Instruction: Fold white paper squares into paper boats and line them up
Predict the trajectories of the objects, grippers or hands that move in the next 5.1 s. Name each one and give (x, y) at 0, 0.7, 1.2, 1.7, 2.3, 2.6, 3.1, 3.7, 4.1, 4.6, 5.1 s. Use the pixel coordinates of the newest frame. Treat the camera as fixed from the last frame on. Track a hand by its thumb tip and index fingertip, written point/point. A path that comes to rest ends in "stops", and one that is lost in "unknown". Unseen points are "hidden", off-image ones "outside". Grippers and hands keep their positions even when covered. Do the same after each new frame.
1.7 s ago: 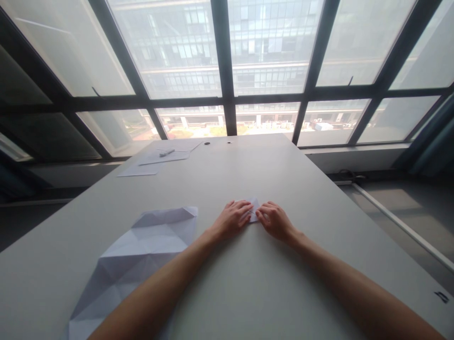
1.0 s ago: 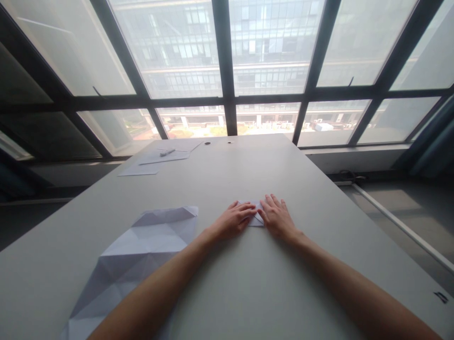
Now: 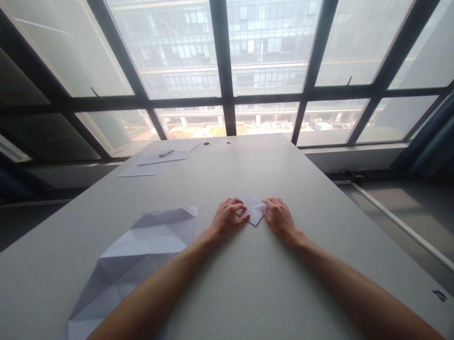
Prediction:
small folded white paper boat: (253, 212) (253, 210) (254, 210) (255, 208) (254, 201) (252, 201) (252, 206) (253, 212) stops
left hand: (248, 215)/(247, 211) (248, 218)/(254, 212) (251, 217)/(257, 213) (249, 216)/(256, 210) (245, 206)/(242, 189) (242, 202)/(243, 196) (237, 211)/(243, 208) (249, 216)/(254, 214) (251, 219)/(259, 207) (251, 218)/(257, 210) (250, 218)/(256, 210)
right hand: (264, 209)/(262, 205) (258, 214)/(257, 210) (263, 210)/(262, 206) (265, 207)/(261, 198) (266, 200)/(266, 193) (266, 201)/(264, 197) (271, 210)/(261, 210) (261, 211)/(257, 212) (251, 219)/(250, 204) (252, 217)/(256, 202) (253, 215)/(258, 201)

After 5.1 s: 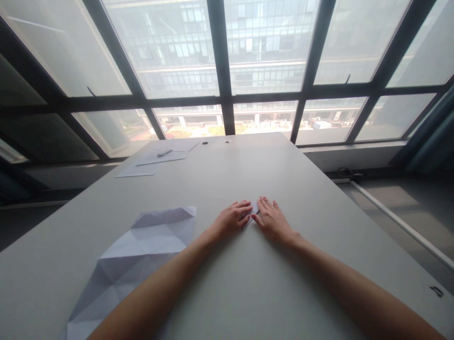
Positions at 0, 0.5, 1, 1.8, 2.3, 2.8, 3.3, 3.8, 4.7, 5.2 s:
right hand: (253, 215)/(257, 200) (253, 216)/(257, 200) (253, 216)/(257, 200) (253, 216)/(257, 201) (253, 216)/(257, 201) (253, 217)/(256, 201) (252, 220)/(252, 204) (251, 221)/(252, 204) (248, 229)/(250, 202) (248, 234)/(250, 202)

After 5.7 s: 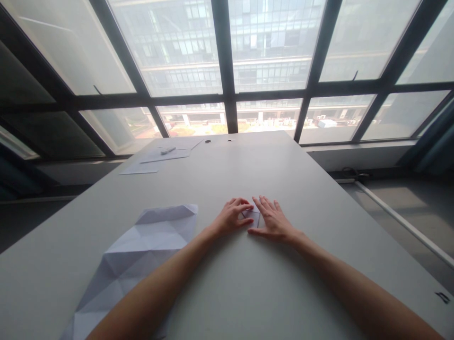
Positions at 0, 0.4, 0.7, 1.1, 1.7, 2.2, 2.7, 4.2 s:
small folded white paper boat: (253, 215) (254, 215) (253, 216) (250, 209) (251, 208) (253, 207) (254, 205) (245, 204)
left hand: (251, 221)/(254, 208) (251, 220)/(254, 209) (251, 220)/(254, 209) (242, 210)/(249, 205) (248, 214)/(249, 204) (248, 211)/(249, 204) (249, 207)/(250, 202) (240, 202)/(239, 196)
right hand: (250, 232)/(253, 198) (249, 232)/(254, 197) (249, 232)/(254, 197) (255, 214)/(258, 198) (263, 211)/(258, 204) (263, 209)/(260, 202) (265, 204)/(263, 195) (249, 227)/(239, 225)

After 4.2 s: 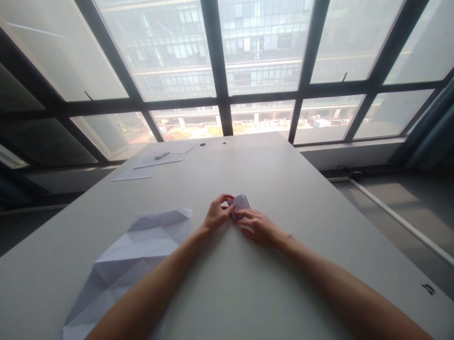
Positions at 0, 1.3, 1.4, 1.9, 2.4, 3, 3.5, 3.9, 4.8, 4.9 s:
small folded white paper boat: (240, 206) (247, 220) (247, 221) (247, 222) (254, 219) (254, 222) (248, 214) (251, 210) (255, 203) (254, 206)
left hand: (236, 205)/(235, 198) (250, 212)/(250, 215) (249, 210)/(250, 214) (248, 209)/(249, 214) (248, 209)/(250, 210) (249, 210)/(250, 207) (241, 202)/(242, 201) (245, 206)/(241, 199) (254, 226)/(249, 194) (258, 230)/(249, 193)
right hand: (245, 230)/(235, 228) (249, 211)/(256, 219) (249, 211)/(257, 219) (249, 211)/(258, 220) (254, 205)/(254, 206) (250, 210)/(249, 215) (254, 207)/(253, 209) (258, 202)/(255, 199) (260, 205)/(261, 194) (257, 207)/(259, 196)

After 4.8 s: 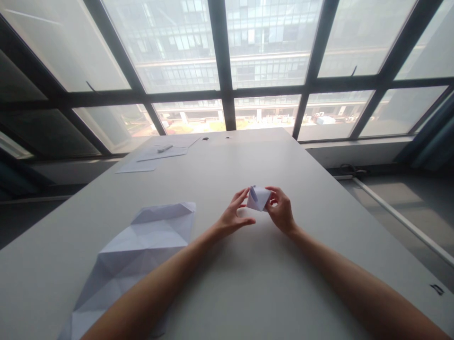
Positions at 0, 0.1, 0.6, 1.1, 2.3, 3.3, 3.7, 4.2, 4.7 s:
small folded white paper boat: (258, 198) (257, 201) (251, 201) (251, 202) (249, 199) (248, 197) (247, 198) (248, 197) (251, 198)
left hand: (257, 221)/(252, 189) (261, 226)/(252, 188) (249, 202)/(253, 195) (251, 209)/(249, 189) (248, 208)/(250, 196) (242, 198)/(252, 196) (236, 194)/(246, 197) (244, 200)/(250, 203) (248, 202)/(251, 207)
right hand: (263, 201)/(264, 190) (260, 203)/(262, 192) (254, 208)/(255, 189) (254, 205)/(256, 194) (252, 209)/(253, 195) (254, 205)/(257, 189) (263, 196)/(262, 193) (261, 197)/(261, 199) (268, 195)/(268, 198)

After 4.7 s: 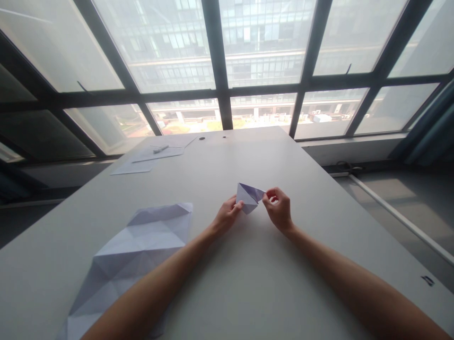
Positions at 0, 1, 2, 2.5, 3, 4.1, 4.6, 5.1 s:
left hand: (245, 201)/(249, 206) (246, 201)/(247, 194) (239, 196)/(237, 188) (230, 193)/(235, 193) (228, 190)/(232, 194) (241, 198)/(236, 186) (236, 195)/(229, 182) (246, 202)/(246, 199)
right hand: (265, 194)/(265, 197) (267, 193)/(267, 195) (264, 196)/(265, 200) (274, 190)/(274, 192) (270, 193)/(272, 190) (272, 188)/(271, 199) (258, 198)/(259, 201) (250, 209)/(254, 215)

